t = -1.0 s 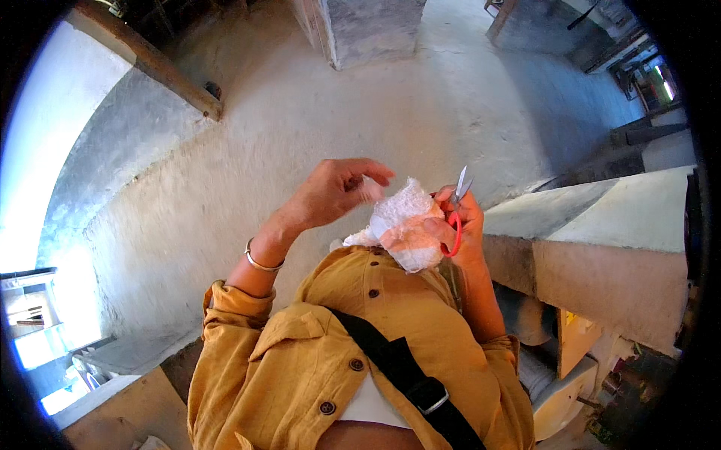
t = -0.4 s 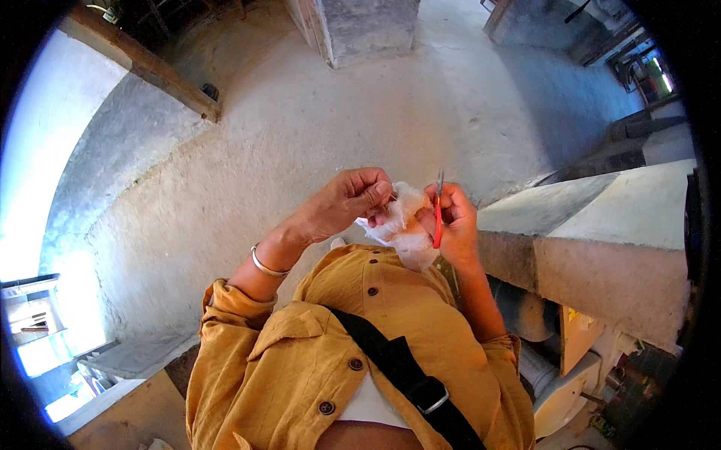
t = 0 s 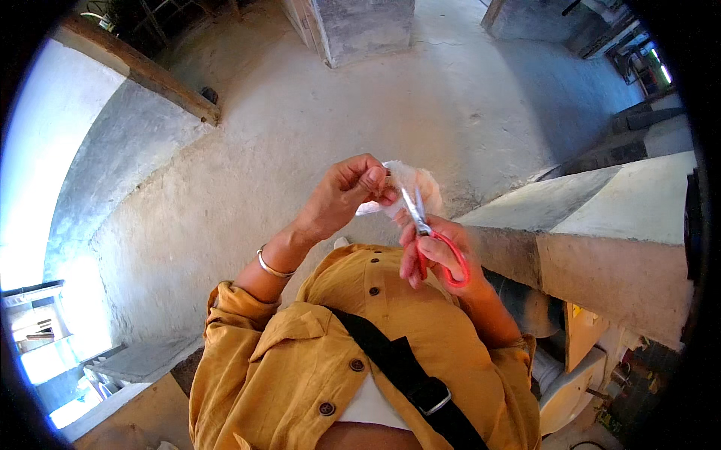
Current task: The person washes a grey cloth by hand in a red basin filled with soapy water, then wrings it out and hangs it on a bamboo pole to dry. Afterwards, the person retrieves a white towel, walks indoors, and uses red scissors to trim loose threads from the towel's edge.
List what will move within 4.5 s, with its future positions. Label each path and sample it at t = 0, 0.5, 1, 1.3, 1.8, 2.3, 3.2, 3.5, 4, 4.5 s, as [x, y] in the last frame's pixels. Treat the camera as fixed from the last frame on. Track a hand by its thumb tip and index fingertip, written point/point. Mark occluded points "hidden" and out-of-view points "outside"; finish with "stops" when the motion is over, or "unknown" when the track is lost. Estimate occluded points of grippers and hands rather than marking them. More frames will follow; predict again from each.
white and peach towel: [410, 190] [417, 185] [413, 194] [397, 200] [403, 188] [427, 192] [440, 190] [445, 189] stops
red-handled scissors: [426, 233] [409, 215] [407, 212] [448, 199] [467, 180] [487, 167] [490, 173] stops
left hand: [378, 171]/[382, 188] [392, 194]/[391, 205] [391, 205]/[383, 204] [364, 175]/[370, 184] [344, 156]/[354, 167] [343, 177]/[344, 151] [420, 194]/[423, 186] [415, 194]/[415, 187] [419, 176]/[422, 192] [413, 209]/[411, 213]
right hand: [422, 239]/[406, 240] [405, 214]/[393, 224] [406, 215]/[394, 229] [434, 198]/[443, 188] [453, 175]/[457, 160] [481, 165]/[475, 149] [489, 172]/[482, 154] stops

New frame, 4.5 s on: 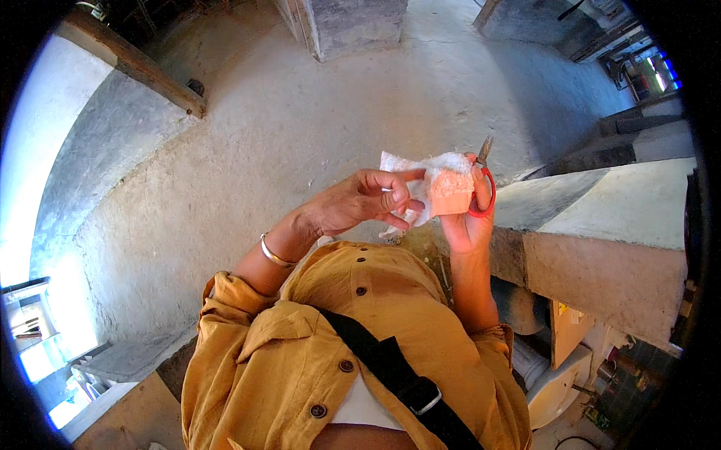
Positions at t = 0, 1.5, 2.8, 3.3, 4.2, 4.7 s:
white and peach towel: [436, 186] [417, 165] [404, 183] [410, 186] [408, 184] [408, 194]
red-handled scissors: [482, 174] [440, 225] [425, 212] [427, 220] [447, 220] [442, 187]
left hand: [402, 206]/[399, 210] [389, 161]/[393, 178] [401, 185]/[406, 187] [404, 183]/[407, 186] [400, 182]/[402, 186] [398, 188]/[399, 195]
right hand: [480, 174]/[473, 157] [425, 232]/[422, 220] [417, 215]/[408, 214] [433, 218]/[411, 221] [461, 219]/[432, 219] [420, 187]/[438, 169]

